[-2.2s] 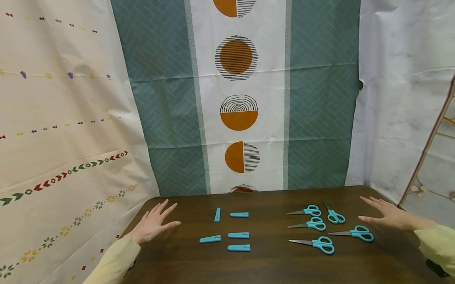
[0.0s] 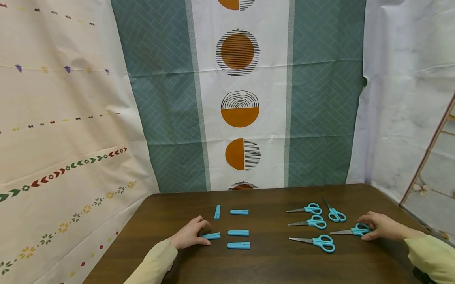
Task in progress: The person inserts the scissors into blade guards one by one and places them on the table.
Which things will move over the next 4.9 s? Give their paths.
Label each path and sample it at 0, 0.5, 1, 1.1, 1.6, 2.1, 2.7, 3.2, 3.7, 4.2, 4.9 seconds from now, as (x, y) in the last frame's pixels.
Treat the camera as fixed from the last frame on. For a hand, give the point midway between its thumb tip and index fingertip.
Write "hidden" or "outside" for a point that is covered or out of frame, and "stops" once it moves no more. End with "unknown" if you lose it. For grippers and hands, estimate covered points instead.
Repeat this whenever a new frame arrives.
blue-handled scissors: (355, 231) (356, 230) (357, 223) (357, 221) (352, 215) (343, 211) (328, 207) (314, 205) (301, 204) (291, 204) (282, 205)
blue blade guard: (211, 236) (212, 237) (210, 230) (211, 228) (214, 221) (217, 220) (222, 216) (228, 213) (233, 211) (239, 209) (244, 208)
left hand: (208, 237) (206, 239) (205, 232) (206, 230) (209, 225) (213, 223) (217, 219) (224, 217) (230, 214) (236, 212) (241, 211)
right hand: (360, 232) (363, 231) (365, 225) (365, 223) (359, 219) (350, 215) (334, 208) (319, 206) (307, 204) (297, 205) (288, 206)

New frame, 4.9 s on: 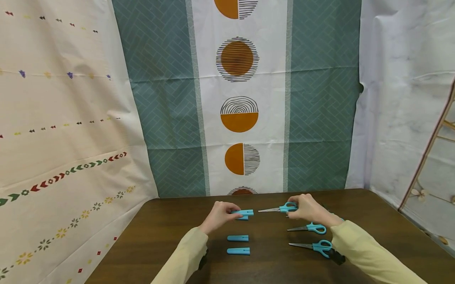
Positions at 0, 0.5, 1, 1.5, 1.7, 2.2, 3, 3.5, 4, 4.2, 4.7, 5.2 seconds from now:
blue-handled scissors: (282, 209) (279, 209) (278, 209) (274, 210) (272, 211) (269, 211) (266, 213) (266, 213) (266, 213) (265, 214) stops
right hand: (287, 211) (284, 210) (283, 211) (279, 212) (277, 211) (272, 212) (271, 214) (272, 215) (272, 214) (271, 214) (269, 215) (266, 214)

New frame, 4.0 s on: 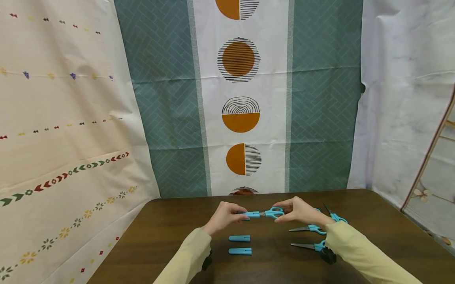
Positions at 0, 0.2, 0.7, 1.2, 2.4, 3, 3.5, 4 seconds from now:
blue-handled scissors: (267, 213) (266, 214) (266, 213) (264, 211) (246, 215) (230, 219) (217, 226) (210, 231)
blue blade guard: (251, 215) (253, 215) (253, 215) (252, 212) (235, 215) (221, 219) (207, 226) (200, 231)
left hand: (245, 217) (247, 218) (247, 216) (248, 214) (229, 217) (214, 221) (201, 227) (195, 232)
right hand: (274, 214) (273, 214) (270, 215) (267, 214) (249, 218) (234, 223) (221, 231) (213, 237)

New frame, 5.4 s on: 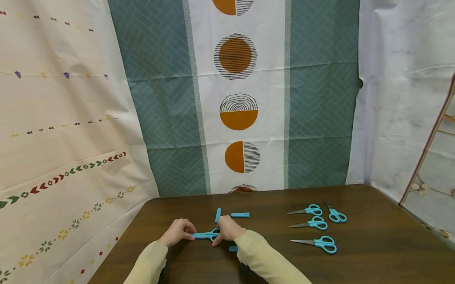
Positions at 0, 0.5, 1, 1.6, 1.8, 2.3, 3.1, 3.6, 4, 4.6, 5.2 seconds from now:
left hand: (194, 237) (194, 237) (196, 231) (209, 220) (210, 217) (212, 216) (216, 220) (215, 222) (212, 219) (207, 216) (208, 215)
right hand: (212, 238) (214, 242) (219, 230) (235, 223) (241, 222) (262, 213) (292, 206) (311, 205) (325, 207) (333, 213) (333, 220)

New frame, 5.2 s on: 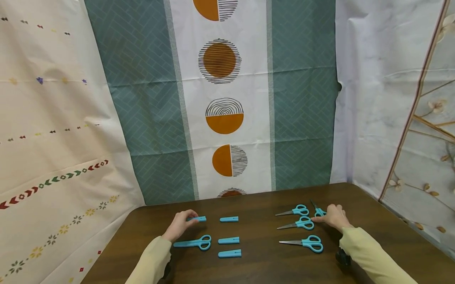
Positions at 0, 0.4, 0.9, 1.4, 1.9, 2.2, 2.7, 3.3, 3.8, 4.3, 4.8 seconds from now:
blue-handled scissors: (318, 211) (318, 211) (323, 208) (326, 204) (316, 201) (307, 202) (295, 203) (285, 207) (276, 206) (269, 208) (262, 211)
blue blade guard: (198, 219) (200, 220) (201, 218) (204, 219) (205, 218) (205, 218) (208, 219) (213, 217) (217, 216) (223, 214) (224, 213)
left hand: (196, 220) (199, 220) (199, 220) (201, 220) (202, 220) (202, 221) (204, 221) (209, 220) (214, 218) (218, 216) (221, 215)
right hand: (319, 219) (319, 221) (325, 213) (326, 209) (315, 205) (308, 204) (298, 207) (289, 209) (281, 210) (275, 211) (269, 213)

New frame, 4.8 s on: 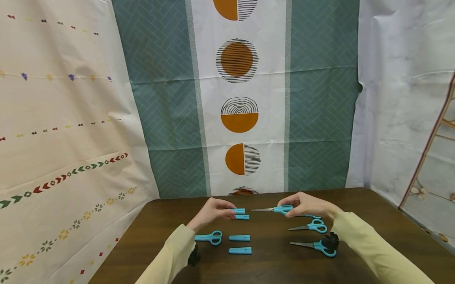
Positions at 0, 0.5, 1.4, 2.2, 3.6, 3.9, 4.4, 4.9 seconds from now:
blue-handled scissors: (276, 210) (273, 209) (269, 209) (265, 210) (265, 212) (264, 212) (263, 213) (261, 214)
blue blade guard: (237, 211) (238, 210) (244, 209) (247, 210) (248, 213) stops
left hand: (233, 212) (234, 212) (240, 210) (243, 212) (244, 215) stops
right hand: (281, 213) (278, 213) (273, 212) (269, 213) (272, 212) (272, 212) (271, 213) (268, 214)

